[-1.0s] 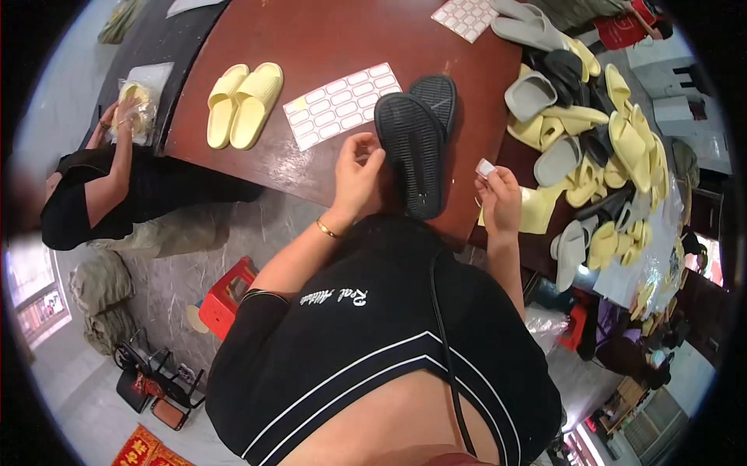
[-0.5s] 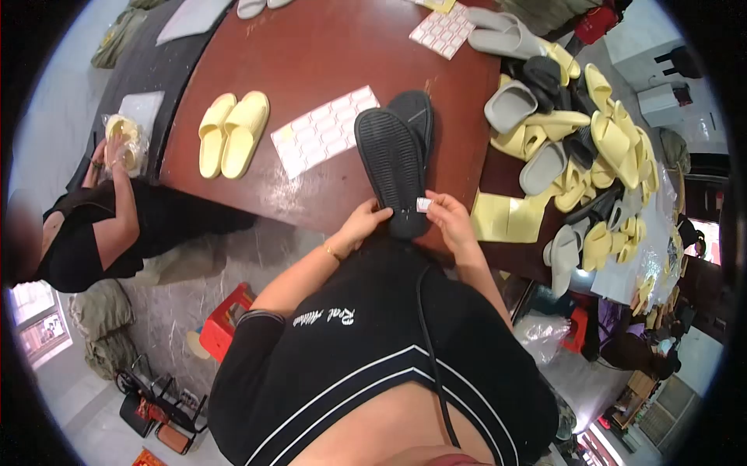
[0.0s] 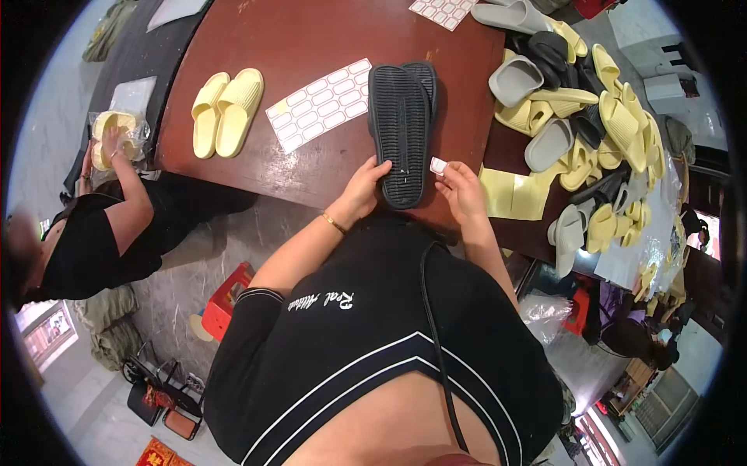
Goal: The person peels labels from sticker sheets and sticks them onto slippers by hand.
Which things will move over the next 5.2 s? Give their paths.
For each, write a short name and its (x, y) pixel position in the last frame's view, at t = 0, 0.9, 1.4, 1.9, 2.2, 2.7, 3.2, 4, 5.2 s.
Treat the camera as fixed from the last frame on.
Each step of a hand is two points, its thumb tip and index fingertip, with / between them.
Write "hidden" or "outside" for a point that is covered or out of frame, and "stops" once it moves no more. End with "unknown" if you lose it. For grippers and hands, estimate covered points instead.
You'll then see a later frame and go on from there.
black slipper: (399, 135) (399, 134) (399, 135) (399, 133) (398, 131) (399, 132) (397, 133) (357, 135) (391, 155)
black slipper: (427, 96) (427, 96) (427, 96) (427, 96) (427, 96) (427, 96) (427, 96) (390, 115) (430, 103)
small white label: (438, 167) (407, 181) (407, 179) (405, 179) (405, 179) (404, 179) (404, 179) (361, 167) hidden
left hand: (390, 161)/(398, 155) (392, 163)/(398, 156) (396, 167)/(399, 158) (401, 178)/(400, 161) (402, 178)/(399, 158) (402, 178)/(398, 160) (400, 177)/(398, 160) (354, 146)/(359, 143) (398, 159)/(415, 147)
right hand: (447, 166)/(445, 166) (415, 177)/(413, 179) (414, 176)/(413, 178) (415, 177)/(414, 177) (414, 177)/(416, 177) (416, 176)/(423, 178) (412, 175)/(423, 177) (403, 157)/(411, 147) (429, 158)/(448, 132)

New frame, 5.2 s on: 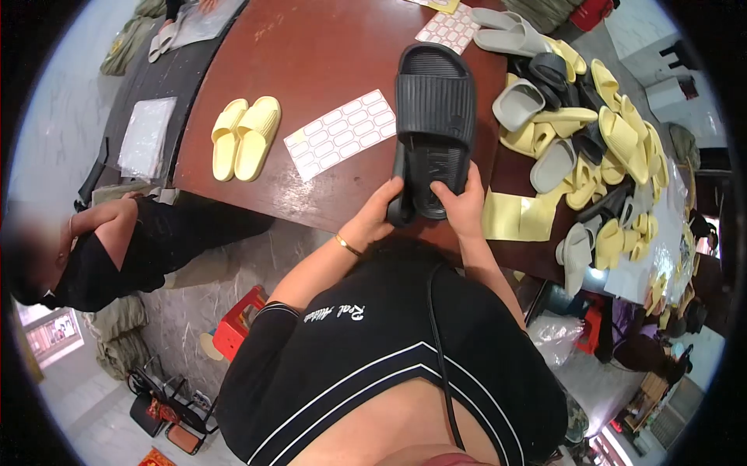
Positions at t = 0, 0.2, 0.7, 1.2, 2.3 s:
black slipper: (400, 181) (407, 167) (396, 154) (380, 156) (380, 156)
black slipper: (435, 130) (437, 134) (462, 164) (434, 161) (439, 166)
left hand: (406, 184)/(423, 173) (405, 193)/(415, 172) (399, 185)/(386, 162) (427, 197)/(429, 183) (432, 203)/(429, 189)
right hand: (436, 184)/(453, 157) (445, 183)/(454, 165) (455, 195)/(472, 181) (445, 197)/(455, 179) (441, 200)/(451, 182)

